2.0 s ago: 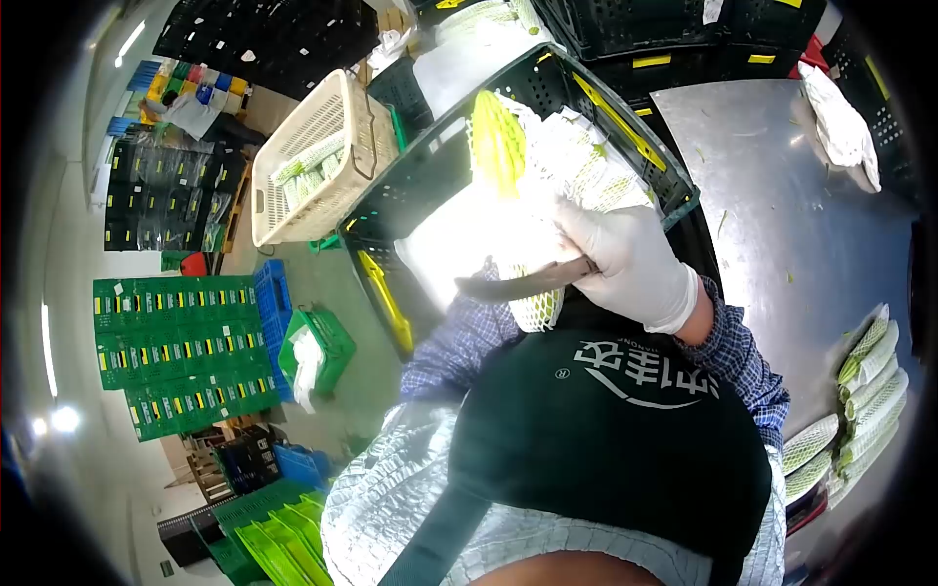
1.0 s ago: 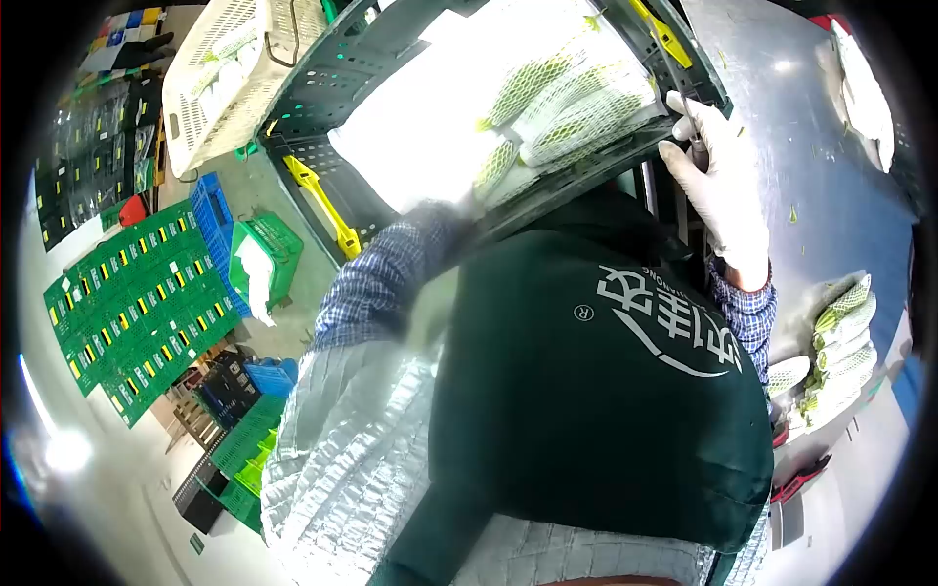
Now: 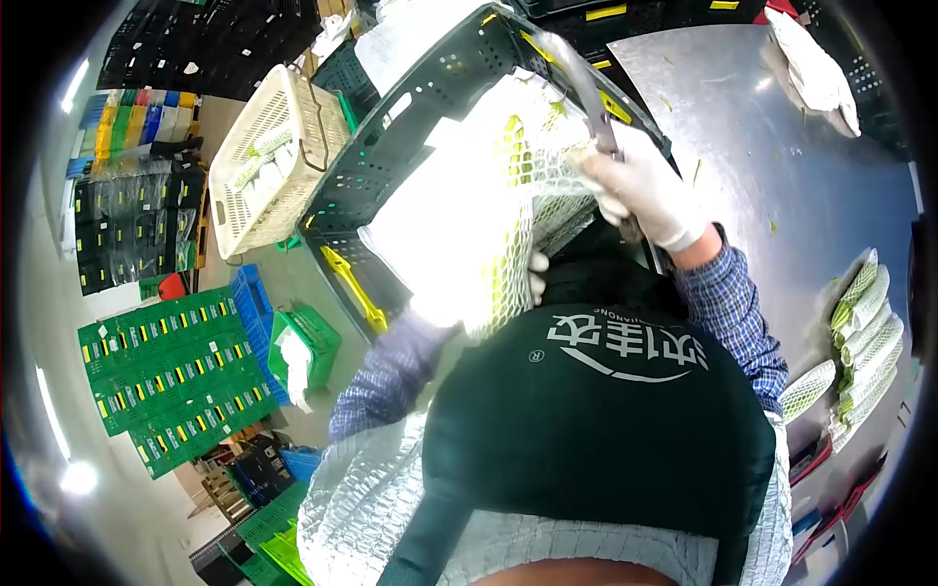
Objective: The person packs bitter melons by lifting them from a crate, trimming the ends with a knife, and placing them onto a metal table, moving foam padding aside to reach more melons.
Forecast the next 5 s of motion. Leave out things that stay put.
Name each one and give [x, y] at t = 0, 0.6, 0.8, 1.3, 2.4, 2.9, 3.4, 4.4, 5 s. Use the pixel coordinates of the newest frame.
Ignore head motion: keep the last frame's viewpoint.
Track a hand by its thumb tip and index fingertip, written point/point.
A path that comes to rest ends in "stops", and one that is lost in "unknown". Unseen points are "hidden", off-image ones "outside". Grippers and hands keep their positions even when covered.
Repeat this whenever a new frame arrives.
curved knife: [594, 110] [449, 349] [470, 290] hidden [662, 46] [520, 142] [619, 49] [522, 225] hidden
bitter melon in foam net: [506, 220] [447, 173] [414, 177] [467, 103] [354, 117] [485, 127] [487, 124] [474, 117] [730, 179]
left hand: [480, 226]/[525, 220] [460, 174]/[492, 155] [454, 167]/[474, 139] [486, 151]/[431, 110] [436, 134]/[402, 99] [437, 117]/[460, 95] [456, 114]/[481, 95] [515, 154]/[471, 120] [693, 193]/[705, 170]
right hand: [571, 161]/[562, 143] [486, 310]/[460, 295] [524, 269]/[488, 232] [525, 244]/[510, 226] [619, 91]/[627, 31] [575, 131]/[542, 82] [599, 97]/[593, 67] [543, 201]/[521, 178] [732, 242]/[772, 183]

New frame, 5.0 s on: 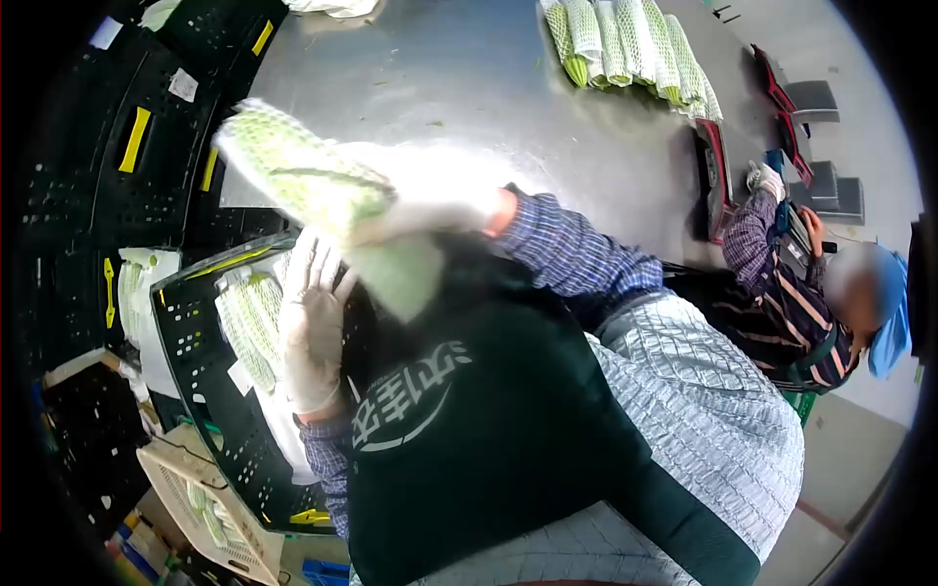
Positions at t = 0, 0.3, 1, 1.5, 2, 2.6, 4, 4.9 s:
curved knife: hidden hidden hidden [512, 167] [232, 312] [224, 421] [217, 392] [243, 443]
bitter melon in foam net: [330, 198] [611, 152] [617, 139] [637, 149] stops
bitter melon in foam net: hidden hidden [254, 337] [245, 344] [239, 405] [249, 417] [200, 454] [187, 455]
left hand: [279, 307]/[303, 233] [247, 350]/[242, 339] [249, 338]/[234, 350] [254, 357]/[242, 354] [244, 430]/[234, 389] [271, 444]/[237, 409] [212, 443]/[187, 426] [275, 405]/[231, 398]
right hand: [368, 243]/[343, 155] [603, 175]/[621, 126] [557, 141]/[546, 101] [526, 170]/[504, 131] [243, 287]/[204, 284] [209, 390]/[177, 408] [255, 443]/[209, 404] [234, 418]/[194, 436]

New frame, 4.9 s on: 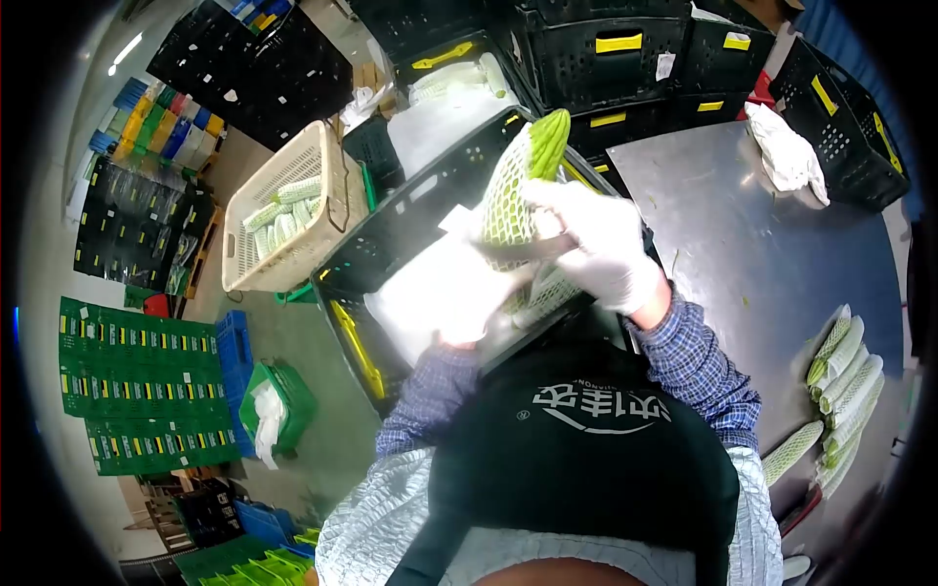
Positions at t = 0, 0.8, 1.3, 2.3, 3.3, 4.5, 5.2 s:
curved knife: [531, 251] [606, 270] [651, 264] hidden [712, 305] [597, 176] [570, 179]
bitter melon in foam net: [516, 190] [488, 200] [722, 196] [776, 452] [786, 438] stops
bitter melon in foam net: hidden hidden hidden hidden [510, 234] [536, 236] [527, 211]
left hand: [541, 270]/[514, 223] [515, 257]/[485, 210] [656, 298]/[668, 220] [515, 237]/[499, 226] [534, 233]/[525, 222] [528, 251]/[513, 199] [508, 228]/[474, 175]
right hand: [546, 236]/[526, 195] [573, 259]/[567, 229] [668, 246]/[725, 207] [790, 426]/[812, 414] [716, 314]/[726, 277] [581, 206]/[575, 214] [545, 200]/[531, 185]

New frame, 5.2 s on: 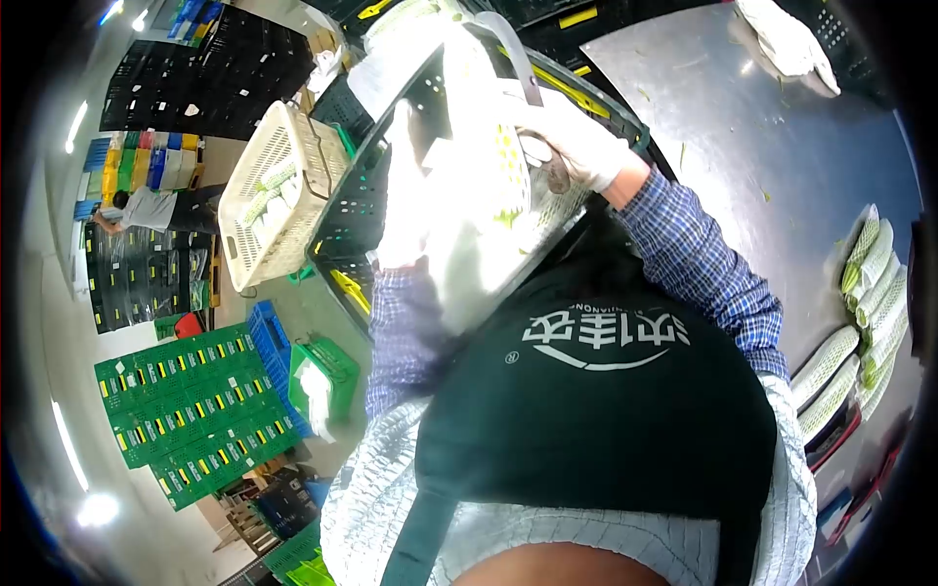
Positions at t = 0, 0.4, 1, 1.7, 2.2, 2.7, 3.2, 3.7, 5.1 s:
curved knife: [528, 85] [541, 73] [460, 240] [467, 230] [471, 96] [537, 133] hidden hidden [555, 81]
bitter melon in foam net: [487, 132] [417, 132] [435, 146] [454, 140] [414, 187] [586, 56] [801, 318] [823, 359] [825, 356]
left hand: [465, 157]/[420, 109] [514, 203]/[489, 159] [513, 228]/[488, 178] [500, 217]/[482, 182] [455, 196]/[515, 225] [577, 197]/[576, 170] [481, 134]/[480, 124] [528, 177]/[512, 166] [488, 223]/[463, 159]
right hand: [502, 115]/[487, 102] [504, 123]/[497, 80] [481, 197]/[464, 171] [499, 216]/[495, 202] [479, 152]/[461, 111] [550, 153]/[589, 79] [788, 325]/[812, 317] [819, 330]/[844, 310] [584, 97]/[560, 43]

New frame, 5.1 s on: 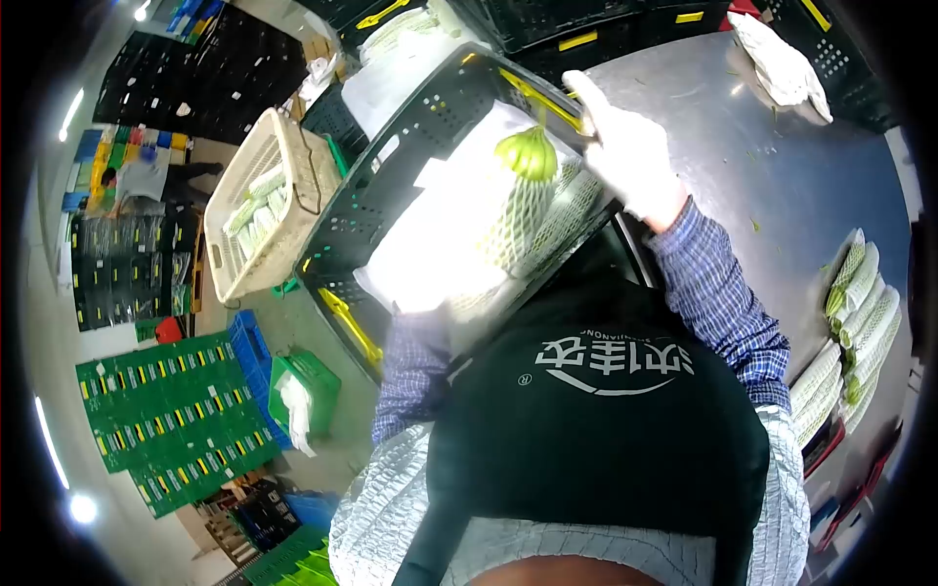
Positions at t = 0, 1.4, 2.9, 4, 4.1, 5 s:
curved knife: [564, 114] [563, 268] [563, 149] [535, 157] [582, 153] [498, 278]
bitter melon in foam net: [520, 198] [479, 163] [482, 178] [488, 134] [490, 137] [462, 144]
left hand: [489, 255]/[464, 186] [504, 222]/[475, 164] [456, 168]/[398, 121] [494, 193]/[442, 156] [496, 200]/[443, 160] [478, 220]/[450, 188]
right hand: [591, 132]/[573, 76] [566, 235]/[531, 214] [549, 236]/[498, 163] [537, 154]/[534, 133] [531, 143]/[546, 114] [531, 271]/[507, 251]

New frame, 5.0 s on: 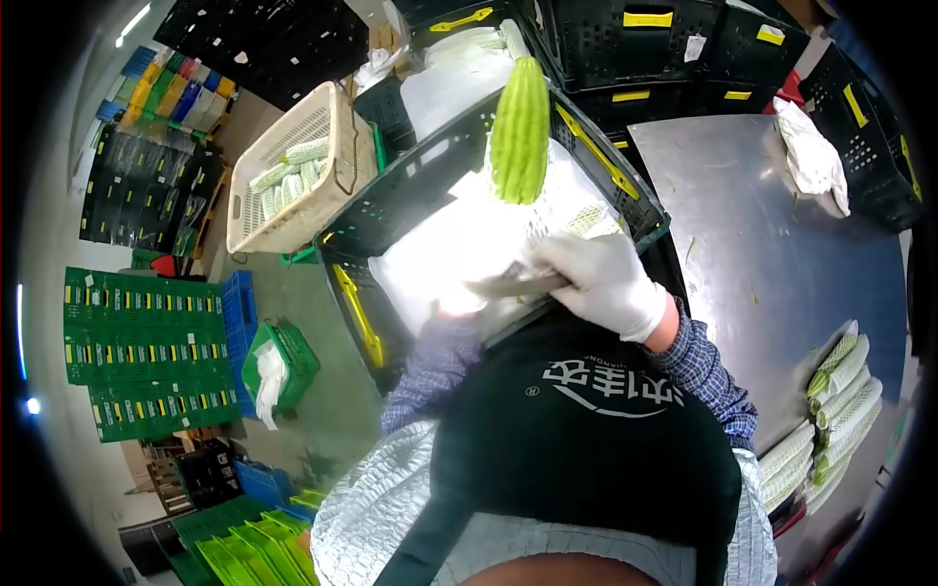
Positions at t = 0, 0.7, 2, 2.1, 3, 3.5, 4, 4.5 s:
curved knife: [525, 286] [531, 289] [668, 212] [690, 199] [647, 172] [651, 124] [648, 139] [695, 194]
bitter melon in foam net: [517, 161] [531, 169] [557, 181] [558, 186] [582, 195] [589, 207] [563, 211] [331, 176]
left hand: [514, 233]/[495, 198] [526, 215]/[496, 172] [567, 227]/[588, 186] [576, 225]/[584, 178] [612, 253]/[597, 201] [611, 274]/[599, 214] [587, 259]/[585, 209] [301, 154]/[311, 144]
right hand: [554, 286]/[539, 263] [559, 282]/[546, 273] [609, 231]/[624, 189] [630, 204]/[646, 163] [605, 191]/[613, 174] [602, 164]/[595, 143] [593, 179]/[597, 143] [660, 184]/[652, 169]

